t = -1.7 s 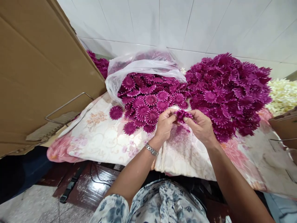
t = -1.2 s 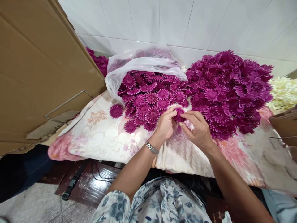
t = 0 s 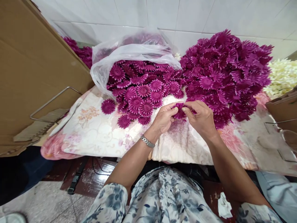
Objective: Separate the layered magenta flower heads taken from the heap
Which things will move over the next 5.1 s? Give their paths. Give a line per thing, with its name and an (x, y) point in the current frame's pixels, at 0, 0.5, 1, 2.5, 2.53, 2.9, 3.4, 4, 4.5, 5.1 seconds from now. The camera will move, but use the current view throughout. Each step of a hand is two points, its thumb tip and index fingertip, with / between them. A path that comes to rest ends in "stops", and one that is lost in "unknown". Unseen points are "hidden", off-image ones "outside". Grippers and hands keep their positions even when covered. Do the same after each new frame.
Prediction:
left hand: (183, 108)/(184, 106) (181, 114)/(185, 105) (181, 112)/(185, 106) (178, 109)/(180, 108) (178, 109)/(180, 108) (186, 111)/(185, 109) (179, 105)/(175, 109) (185, 107)/(184, 105) (182, 109)/(180, 111) (185, 110)/(181, 112)
right hand: (184, 109)/(184, 105) (182, 109)/(181, 112) (190, 107)/(187, 110) (186, 109)/(186, 110) (186, 109)/(186, 112) (184, 111)/(190, 119) (187, 112)/(192, 118) (190, 111)/(191, 116) (187, 116)/(189, 118) (185, 114)/(185, 113)

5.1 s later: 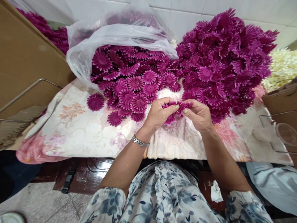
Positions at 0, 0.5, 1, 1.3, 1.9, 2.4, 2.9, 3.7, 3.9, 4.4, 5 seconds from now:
stack of magenta flower heads: (174, 111) (168, 103) (177, 111) (172, 113) (174, 108) (177, 110) stops
single magenta flower layer: (184, 107) (207, 96) hidden hidden hidden hidden hidden hidden hidden hidden hidden
single magenta flower layer: hidden hidden (185, 106) (238, 82) hidden hidden hidden hidden hidden hidden hidden
single magenta flower layer: hidden hidden hidden hidden hidden (190, 97) (222, 92) hidden hidden hidden hidden
left hand: (181, 106)/(178, 107) (170, 100)/(168, 101) (180, 105)/(179, 106) (177, 98)/(179, 100) (178, 114)/(182, 95) (180, 113)/(184, 96) (179, 108)/(179, 95) (177, 112)/(182, 97) (177, 112)/(181, 97) (179, 110)/(184, 100) (176, 109)/(179, 98)
right hand: (182, 110)/(181, 109) (204, 97)/(204, 100) (180, 109)/(177, 102) (235, 84)/(232, 78) (176, 109)/(177, 109) (198, 99)/(197, 101) (173, 111)/(176, 107) (221, 89)/(227, 84) (177, 110)/(179, 107) (184, 105)/(181, 108) (205, 95)/(210, 87)

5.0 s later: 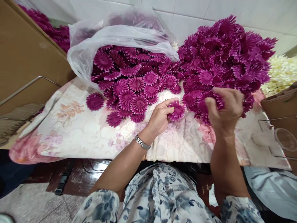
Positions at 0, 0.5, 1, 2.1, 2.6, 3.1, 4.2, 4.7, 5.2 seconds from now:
left hand: (177, 111)/(180, 99) (177, 108)/(177, 97) (183, 113)/(185, 100) (182, 113)/(187, 103) (180, 112)/(185, 101) (181, 114)/(186, 103) (182, 113)/(186, 102) (179, 114)/(184, 100) (181, 115)/(185, 102)
right hand: (206, 98)/(211, 89) (221, 89)/(227, 83) (180, 111)/(180, 112) (181, 111)/(180, 112) (225, 88)/(230, 82) (185, 109)/(185, 112) (196, 102)/(193, 105) (179, 111)/(180, 108) (180, 110)/(177, 109)

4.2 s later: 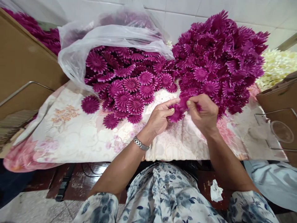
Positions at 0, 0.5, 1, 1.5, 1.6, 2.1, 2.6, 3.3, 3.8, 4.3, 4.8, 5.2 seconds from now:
single magenta flower layer: hidden hidden hidden hidden hidden hidden hidden hidden (196, 94) (218, 89) stops
left hand: (179, 111)/(182, 100) (176, 112)/(180, 98) (178, 113)/(181, 101) (175, 107)/(174, 101) (175, 107)/(174, 100) (176, 107)/(175, 101) (174, 108)/(170, 106) (176, 109)/(177, 102) (175, 108)/(176, 104) (178, 108)/(179, 104) (175, 106)/(176, 105) (178, 108)/(179, 106)
right hand: (191, 100)/(190, 103) (176, 110)/(177, 107) (177, 109)/(174, 107) (291, 127)/outside (275, 130)/(286, 121) (259, 128)/(269, 123) unknown

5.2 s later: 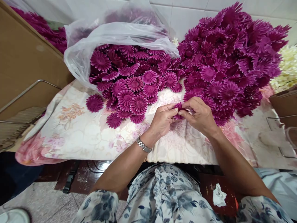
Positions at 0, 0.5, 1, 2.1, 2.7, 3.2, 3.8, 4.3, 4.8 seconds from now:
stack of magenta flower heads: (178, 111) (179, 111) (182, 111) (179, 111) (185, 111) (180, 111) (181, 112) (177, 109) (179, 111)
left hand: (182, 110)/(183, 107) (180, 108)/(178, 106) (185, 109)/(184, 108) (180, 106)/(176, 110) (187, 110)/(181, 109) (181, 107)/(177, 108) (184, 110)/(180, 111) (181, 105)/(176, 108) (186, 110)/(183, 110)
right hand: (179, 111)/(181, 111) (224, 83)/(224, 83) (179, 112)/(181, 110) (238, 86)/(242, 80) (187, 109)/(188, 112) (235, 93)/(238, 93) (187, 110)/(186, 113) (235, 79)/(236, 76) (183, 111)/(183, 113)

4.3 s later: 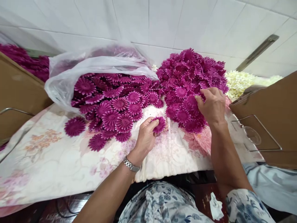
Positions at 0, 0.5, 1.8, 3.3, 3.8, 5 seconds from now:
left hand: (161, 121)/(158, 123) (166, 124)/(164, 125) (165, 125)/(166, 124) (163, 124)/(162, 126) (158, 121)/(157, 121) (161, 121)/(160, 121)
right hand: (198, 97)/(199, 95) (165, 125)/(165, 127) (166, 123)/(167, 126) (166, 122)/(166, 125) (207, 102)/(208, 101) (197, 107)/(198, 106)

